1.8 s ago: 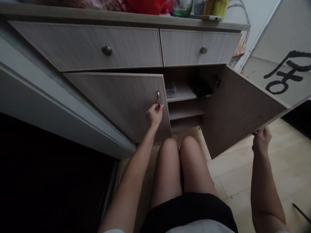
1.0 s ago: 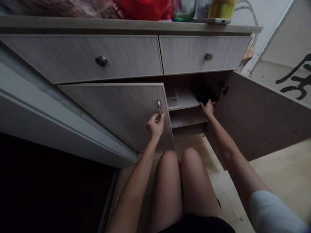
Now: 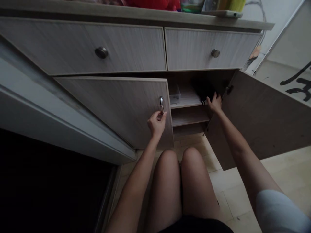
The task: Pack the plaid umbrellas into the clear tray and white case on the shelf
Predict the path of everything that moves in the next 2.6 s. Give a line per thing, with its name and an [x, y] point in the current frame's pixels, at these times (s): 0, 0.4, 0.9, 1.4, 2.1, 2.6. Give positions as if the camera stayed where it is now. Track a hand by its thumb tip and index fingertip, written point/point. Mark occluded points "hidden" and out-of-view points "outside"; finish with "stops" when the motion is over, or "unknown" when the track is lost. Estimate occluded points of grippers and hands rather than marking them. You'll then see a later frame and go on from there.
right-hinged wooden cabinet door: [258, 120] [258, 120] [258, 120] [251, 121] [202, 105] [201, 104]
left hand: [165, 112]/[163, 113] [165, 113]/[163, 113] [165, 112]/[164, 113] [166, 112]/[164, 112] [167, 107]/[166, 108] [167, 104]/[166, 104]
right hand: [207, 96]/[215, 93] [203, 90]/[209, 89] unknown

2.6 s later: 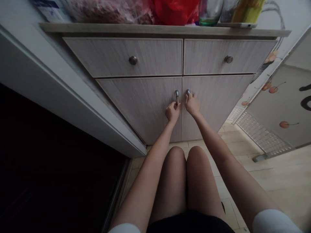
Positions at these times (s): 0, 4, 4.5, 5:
left-hinged wooden cabinet door: [150, 109] [125, 148] [90, 155] [80, 156]
right-hinged wooden cabinet door: [211, 106] [239, 132] [267, 130] [269, 129]
left hand: [179, 104]/[178, 104] [101, 157]/[118, 158] [13, 189]/[61, 153] outside/[33, 153]
right hand: [186, 94]/[187, 96] [262, 136]/[246, 140] outside/[301, 133] outside

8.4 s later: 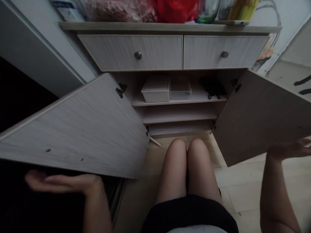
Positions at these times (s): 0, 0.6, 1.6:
clear plastic tray: [180, 89] [179, 88] [200, 126]
left hand: [54, 176]/[46, 163] [144, 157]/[151, 156] unknown
right hand: [298, 139]/[310, 128] [182, 94]/[182, 92] [184, 155]/[181, 149]

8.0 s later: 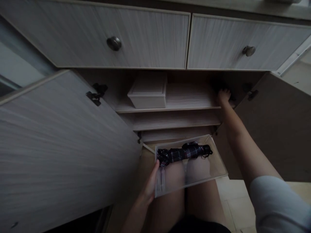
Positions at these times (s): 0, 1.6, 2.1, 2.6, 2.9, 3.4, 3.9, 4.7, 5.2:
clear plastic tray: [189, 166] [191, 169] [190, 166] [190, 164] [192, 164] [190, 165] [190, 165] [191, 167] [193, 170]
navy blue plaid folded umbrella: [220, 88] [188, 170] [187, 168] [188, 168] [189, 170] [187, 168] [189, 167] [188, 168] [190, 171]
blue and white plaid folded umbrella: hidden [231, 94] [223, 87] [225, 95] [218, 125] [196, 203] [193, 191] [194, 195] [198, 202]
left hand: [159, 160]/[166, 159] [159, 161]/[166, 158] [158, 159]/[164, 157] [159, 159]/[167, 157] [161, 159]/[169, 157] [161, 160]/[168, 157] [161, 160]/[169, 157] [161, 162]/[171, 157] [162, 146]/[163, 142]
right hand: [220, 95]/[221, 92] [206, 150]/[202, 141] [225, 96]/[228, 93] [232, 99]/[232, 95] [247, 126]/[237, 120] [225, 178]/[211, 169] [214, 167]/[207, 159] [215, 158]/[208, 149] unknown

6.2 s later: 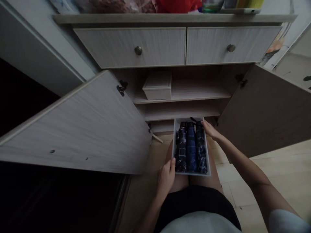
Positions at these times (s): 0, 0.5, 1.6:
black plaid folded umbrella: [182, 147] [182, 147] [198, 155]
blue and white plaid folded umbrella: [201, 148] [200, 147] [192, 134]
left hand: [176, 158]/[176, 168] [175, 133]/[171, 127] [167, 152]/[169, 158]
right hand: [200, 120]/[196, 119] [209, 136]/[208, 133] [210, 128]/[208, 131]

